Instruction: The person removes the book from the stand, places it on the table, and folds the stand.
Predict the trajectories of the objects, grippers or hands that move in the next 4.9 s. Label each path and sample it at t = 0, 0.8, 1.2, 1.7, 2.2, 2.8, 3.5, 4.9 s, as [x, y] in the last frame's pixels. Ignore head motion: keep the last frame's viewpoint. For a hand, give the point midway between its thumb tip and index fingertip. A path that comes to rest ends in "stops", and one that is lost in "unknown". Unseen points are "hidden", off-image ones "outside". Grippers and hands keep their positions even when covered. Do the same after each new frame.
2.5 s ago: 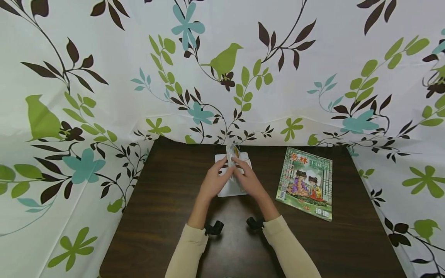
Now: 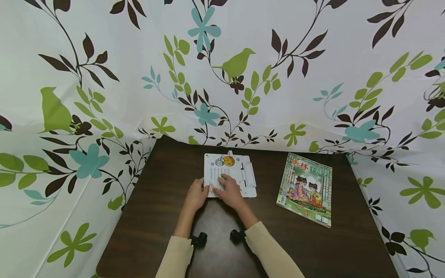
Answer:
left hand: [206, 187] [206, 192] [206, 191] [202, 197] [203, 208] [205, 211] [207, 210] [203, 199]
right hand: [213, 185] [214, 188] [213, 188] [231, 176] [240, 170] [237, 172] [242, 169] [247, 174]

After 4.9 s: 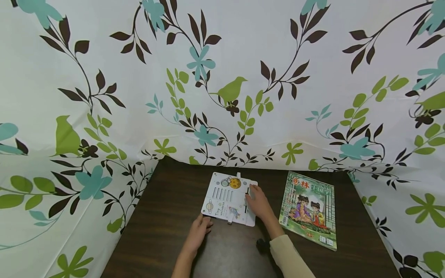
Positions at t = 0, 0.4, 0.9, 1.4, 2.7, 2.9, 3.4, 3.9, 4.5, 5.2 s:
left hand: [203, 218] [200, 212] [200, 207] [198, 203] [202, 188] [204, 186] [207, 181] [210, 180] [225, 209] [227, 224]
right hand: [247, 192] [247, 194] [248, 198] [249, 203] [248, 214] [246, 217] [243, 220] [243, 219] [245, 213] [242, 223]

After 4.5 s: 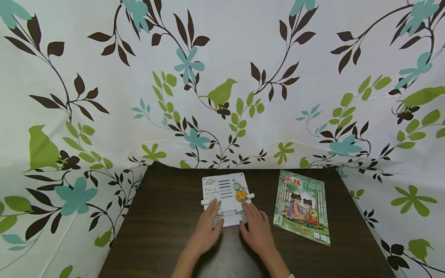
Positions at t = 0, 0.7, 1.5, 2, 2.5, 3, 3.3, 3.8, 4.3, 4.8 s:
left hand: [219, 213] [222, 228] [222, 231] [222, 231] [222, 231] [222, 231] [223, 231] [220, 226] [200, 210] [202, 210]
right hand: [240, 216] [237, 226] unknown

